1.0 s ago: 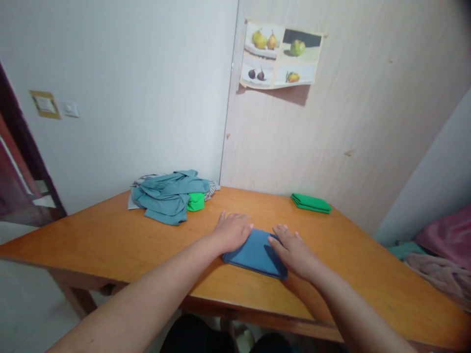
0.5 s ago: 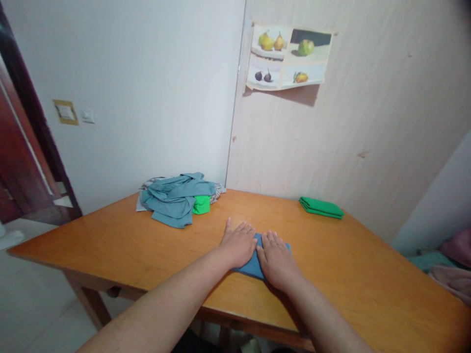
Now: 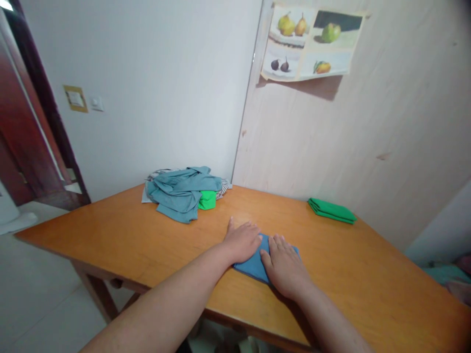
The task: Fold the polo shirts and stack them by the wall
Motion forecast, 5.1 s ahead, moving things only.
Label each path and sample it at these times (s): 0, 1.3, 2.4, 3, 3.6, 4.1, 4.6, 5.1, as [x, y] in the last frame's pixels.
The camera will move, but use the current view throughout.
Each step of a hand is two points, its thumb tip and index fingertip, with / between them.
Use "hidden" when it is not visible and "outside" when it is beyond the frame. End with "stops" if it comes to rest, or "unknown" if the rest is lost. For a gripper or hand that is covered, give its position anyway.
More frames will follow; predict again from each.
blue folded polo shirt: [263, 259] [271, 260] [270, 255] [275, 257] [302, 277] [312, 294] [316, 310] [323, 316]
left hand: [260, 235]/[262, 234] [247, 233]/[248, 235] [290, 291]/[300, 279] [288, 277]/[293, 269] [295, 248]/[293, 233] [297, 257]/[297, 242] [299, 268]/[298, 252] [301, 272]/[304, 256]
right hand: [262, 251]/[271, 238] [242, 255]/[249, 234] [307, 298]/[308, 301] [306, 279]/[305, 287] [316, 277]/[303, 255] [341, 286]/[325, 268] [376, 320]/[358, 279] [396, 349]/[367, 326]

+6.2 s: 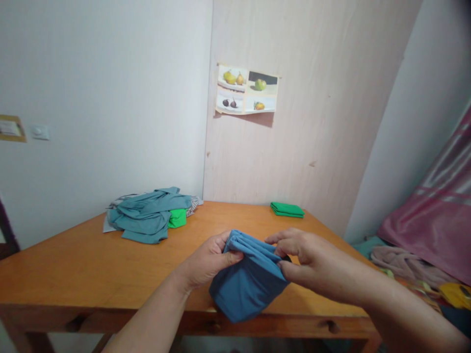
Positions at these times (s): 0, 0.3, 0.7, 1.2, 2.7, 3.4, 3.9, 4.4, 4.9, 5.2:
blue folded polo shirt: [247, 277] [248, 277] [250, 277] [249, 276] [255, 281] [245, 272] [247, 277] [255, 285] [262, 277] [270, 272]
left hand: [244, 256]/[250, 248] [245, 256]/[250, 249] [246, 255]/[252, 247] [249, 254]/[255, 247] [246, 246]/[242, 237] [243, 236]/[240, 222] [243, 236]/[240, 223] [261, 248]/[252, 228] [237, 241]/[243, 246] [248, 281]/[245, 265]
right hand: [280, 264]/[279, 276] [285, 265]/[283, 275] [281, 261]/[276, 261] [275, 267]/[269, 262] [276, 258]/[279, 266] [280, 249]/[279, 260] [274, 262]/[264, 240] [262, 262]/[252, 240] [273, 254]/[269, 256] [279, 249]/[272, 247]

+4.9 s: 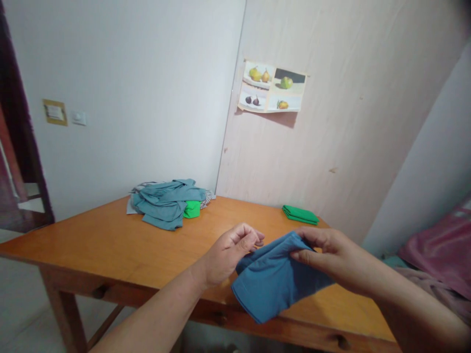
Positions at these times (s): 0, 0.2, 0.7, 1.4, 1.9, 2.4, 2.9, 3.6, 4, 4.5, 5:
blue folded polo shirt: [278, 277] [287, 273] [287, 270] [260, 234] [257, 253] stops
left hand: [257, 236]/[261, 243] [267, 277]/[262, 262] [259, 255]/[252, 246] [240, 233]/[244, 234] [245, 273]/[241, 269] [256, 236]/[257, 233] [258, 251]/[259, 238] [258, 253]/[259, 243] [259, 253]/[257, 241] [258, 255]/[256, 240] [261, 257]/[256, 240]
right hand: [293, 255]/[288, 257] [301, 251]/[292, 248] [308, 251]/[302, 247] [280, 242]/[276, 237] [292, 270]/[282, 265] [274, 232]/[270, 230] [258, 248]/[265, 238] [259, 252]/[260, 240] [259, 252]/[261, 242] [286, 245]/[285, 243] [279, 247]/[277, 244]

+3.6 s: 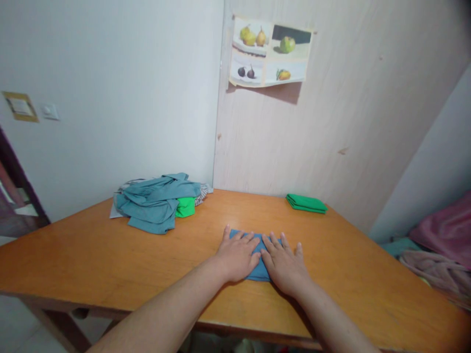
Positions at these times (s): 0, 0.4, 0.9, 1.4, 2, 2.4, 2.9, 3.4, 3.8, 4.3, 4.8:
left hand: [262, 254]/[261, 241] [263, 254]/[260, 239] [262, 256]/[258, 238] [265, 259]/[259, 238] [270, 263]/[268, 248] [273, 282]/[277, 271] [272, 281]/[282, 272] [272, 282]/[282, 272] [272, 282]/[282, 274] [271, 283]/[281, 274] [269, 279]/[275, 273]
right hand: [263, 252]/[263, 237] [263, 252]/[264, 239] [293, 241]/[291, 238] [284, 243]/[282, 240] [283, 234]/[280, 232] [283, 244]/[279, 237] [280, 241]/[277, 244] [276, 242]/[271, 240] [277, 239]/[273, 240] [277, 239]/[272, 240] [285, 235]/[276, 234]

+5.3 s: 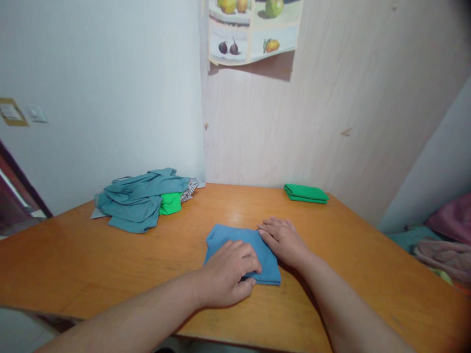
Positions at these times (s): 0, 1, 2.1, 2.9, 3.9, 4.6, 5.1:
left hand: [251, 283]/[259, 277] [220, 223]/[224, 223] [215, 235]/[210, 240] [212, 250]/[219, 236] [223, 233]/[227, 232] [223, 234]/[227, 234] [231, 241]/[237, 240]
right hand: [261, 232]/[256, 228] [244, 237]/[241, 225] unknown

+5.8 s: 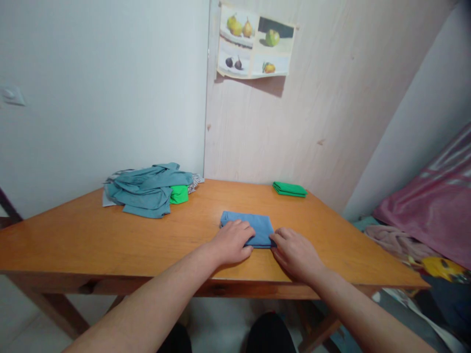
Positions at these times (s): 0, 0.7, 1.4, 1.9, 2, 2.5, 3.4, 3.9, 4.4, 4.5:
blue folded polo shirt: [248, 229] [250, 225] [257, 229] [267, 228] [267, 227] [264, 228] [264, 246] stops
left hand: [250, 248]/[253, 240] [251, 235]/[252, 234] [255, 223]/[255, 221] [242, 222]/[242, 218] [243, 217]/[242, 214] [248, 208]/[244, 210] [252, 275]/[250, 267] [262, 235]/[260, 224] [265, 254]/[258, 230] [265, 254]/[258, 231]
right hand: [275, 247]/[272, 245] [275, 236]/[274, 234] [274, 219]/[275, 217] [285, 211]/[284, 209] [286, 209]/[284, 207] [286, 211]/[284, 213] [300, 268]/[290, 258] [280, 225]/[276, 217] [262, 242]/[267, 225] [262, 242]/[266, 225]

